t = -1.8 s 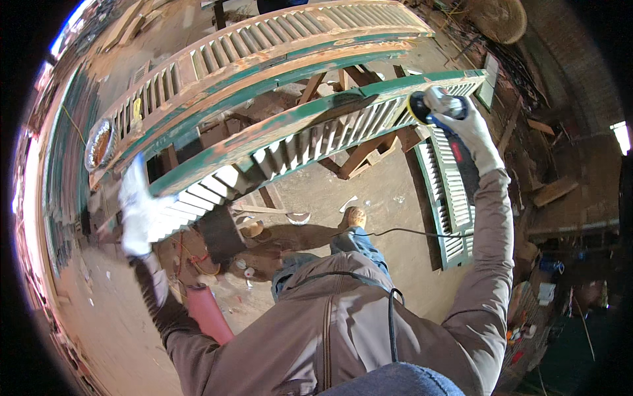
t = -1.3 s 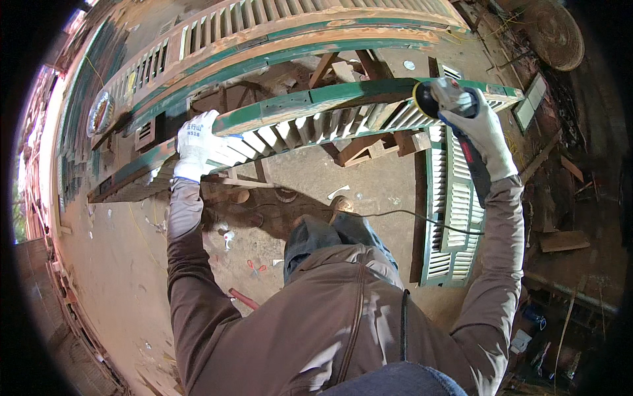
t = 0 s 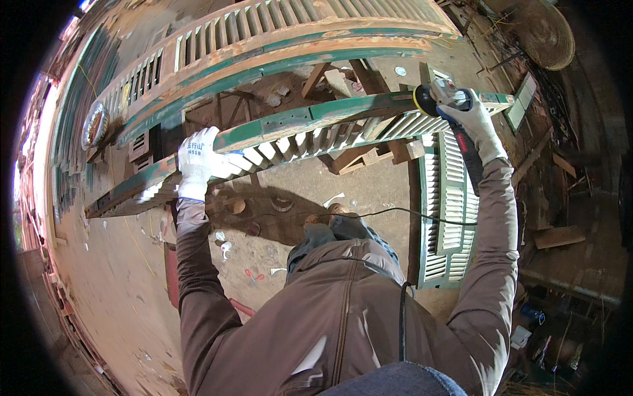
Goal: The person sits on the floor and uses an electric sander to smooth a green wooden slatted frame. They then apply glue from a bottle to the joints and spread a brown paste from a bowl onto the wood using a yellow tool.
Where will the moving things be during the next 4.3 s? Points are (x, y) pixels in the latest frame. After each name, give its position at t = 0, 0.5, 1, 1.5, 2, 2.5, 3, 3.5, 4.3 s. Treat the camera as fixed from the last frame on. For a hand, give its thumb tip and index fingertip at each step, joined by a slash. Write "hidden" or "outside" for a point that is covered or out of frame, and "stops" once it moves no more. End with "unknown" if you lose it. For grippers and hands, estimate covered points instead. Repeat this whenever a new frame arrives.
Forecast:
green louvered wooden shutter: (292, 134) (296, 130) (296, 130) (296, 133) (298, 132) (326, 126) (350, 128) (355, 131) (349, 130)
electric disc sander: (458, 127) (443, 127) (451, 126) (453, 123) (421, 117) (498, 136) (529, 131) (528, 126) (524, 122)
left hand: (222, 155)/(214, 132) (222, 147)/(215, 133) (225, 149)/(216, 131) (223, 149)/(215, 133) (216, 149)/(212, 128) (231, 160)/(221, 119) (348, 125)/(338, 100) (363, 126)/(345, 103) (360, 125)/(343, 103)
right hand: (439, 108)/(452, 95) (420, 114)/(443, 90) (430, 109)/(448, 92) (433, 108)/(453, 89) (398, 112)/(421, 84) (489, 123)/(499, 109) (521, 118)/(527, 112) (521, 113)/(526, 108) (517, 108)/(523, 104)

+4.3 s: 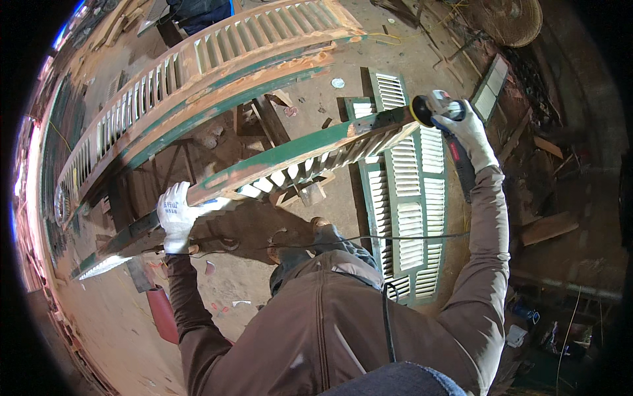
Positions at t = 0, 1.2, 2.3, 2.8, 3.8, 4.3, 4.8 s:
green louvered wooden shutter: (255, 176) (253, 177) (211, 176) (211, 176) (211, 176) (183, 181) (197, 188)
electric disc sander: (452, 134) (472, 174) (410, 236) (353, 280) (183, 305) (173, 321) (147, 330)
left hand: (210, 204)/(188, 187) (203, 204)/(186, 185) (262, 294)/(239, 282) (269, 312)/(259, 296) (205, 325)/(202, 305) (188, 320)/(192, 314) (151, 320)/(151, 314)
right hand: (435, 118)/(451, 106) (479, 146)/(476, 146) (423, 212)/(417, 208) (368, 263)/(360, 253) (172, 302)/(167, 289) (180, 202)/(189, 159) (259, 134)/(272, 131)

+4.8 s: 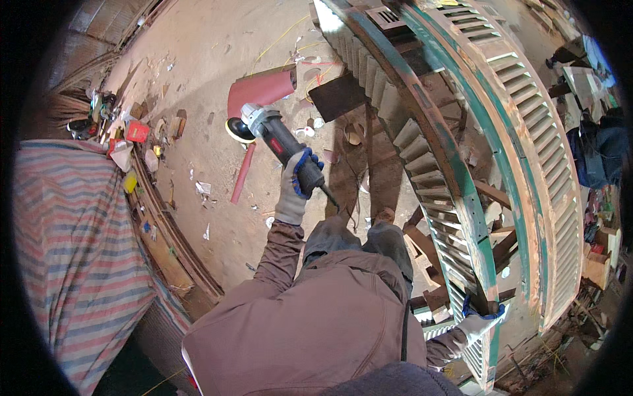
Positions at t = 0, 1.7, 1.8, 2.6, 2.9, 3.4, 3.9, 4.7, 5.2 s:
green louvered wooden shutter: (435, 168) (388, 210) (382, 199) (401, 171) (415, 160) (401, 158) stops
electric disc sander: (277, 141) (288, 153) (285, 155) (302, 153) (324, 143) (317, 164) (328, 179) (398, 169) (412, 169)
left hand: (300, 153)/(306, 149) (301, 160)/(303, 168) (303, 166)/(305, 169) (325, 161)/(325, 162) (348, 157)/(345, 156) (336, 191)/(336, 184) (325, 212)/(329, 201) (379, 193)/(375, 169) (314, 190)/(316, 176)
right hand: (503, 307)/(500, 302) (420, 303)/(418, 302) (414, 300)/(424, 304) (443, 150)/(441, 163) (462, 145)/(463, 155) (422, 153)/(447, 143) (339, 163)/(342, 155) (381, 161)/(390, 168) (409, 159)/(414, 163)

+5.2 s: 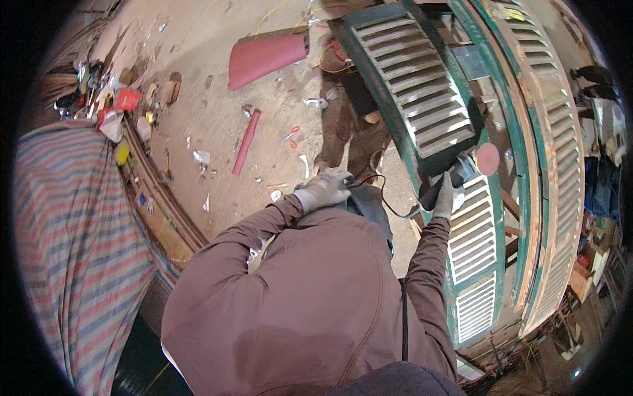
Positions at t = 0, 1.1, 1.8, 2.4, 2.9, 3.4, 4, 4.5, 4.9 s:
white glue bottle with red nozzle: (322, 103) (322, 103) (318, 108) (256, 104) (328, 33) (360, 105) (349, 112) (335, 89) (335, 93)
metal bowl of brown filler: (372, 116) (372, 116) (347, 105) (326, 78) (384, 53) (386, 58) stops
left hand: (349, 195)/(351, 177) (303, 123)/(298, 117) (320, 116)/(319, 107) (266, 115)/(256, 103) (327, 53)/(335, 34) (388, 78)/(399, 79) (386, 80)/(388, 77) (342, 33)/(343, 26) (335, 52)/(341, 28)
right hand: (446, 172)/(449, 173) (328, 131)/(341, 125) (338, 116)/(340, 115) (315, 106)/(313, 98) (340, 76)/(374, 52) (352, 98)/(370, 113) (340, 109)/(361, 123) (324, 92)/(343, 100) (325, 95)/(344, 103)

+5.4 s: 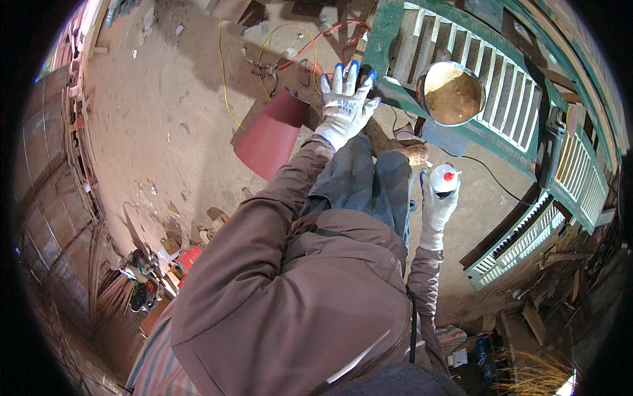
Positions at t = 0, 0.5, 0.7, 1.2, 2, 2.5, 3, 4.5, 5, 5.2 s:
white glue bottle with red nozzle: (444, 179) (438, 176) (436, 177) (432, 172) (423, 172) (419, 167) (415, 166) (394, 124) stops
left hand: (376, 102)/(374, 74) (380, 97)/(366, 63) (375, 102)/(371, 70) (380, 103)/(382, 71) (355, 108)/(378, 86) (372, 126)/(382, 96) (362, 120)/(359, 84) (363, 124)/(346, 92) (327, 132)/(312, 114) (329, 131)/(314, 115)
right hand: (424, 177)/(446, 168) (418, 173)/(440, 165) (415, 173)/(437, 165) (410, 171)/(436, 162) (402, 171)/(428, 161) (398, 166)/(425, 157) (395, 165)/(421, 156) (384, 132)/(410, 112) (382, 131)/(405, 109) (385, 132)/(410, 111)

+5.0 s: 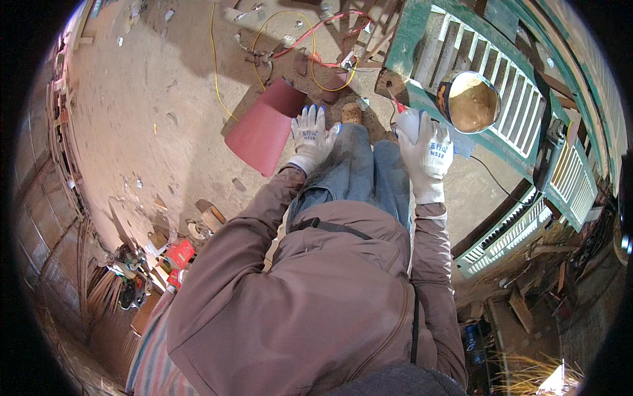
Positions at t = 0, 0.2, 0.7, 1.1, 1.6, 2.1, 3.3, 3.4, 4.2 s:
white glue bottle with red nozzle: (408, 124) (412, 125) (407, 120) (403, 121) (406, 120) (411, 106) (413, 130) (413, 131) (425, 100)
left hand: (336, 128)/(320, 107) (338, 127)/(322, 108) (335, 129)/(322, 115) stops
right hand: (400, 132)/(425, 112) (403, 134)/(429, 115) (398, 127)/(423, 108) (396, 130)/(420, 110) (400, 126)/(425, 108) (402, 112)/(428, 97) (405, 134)/(430, 119) (404, 137)/(429, 121) (405, 97)/(437, 86)

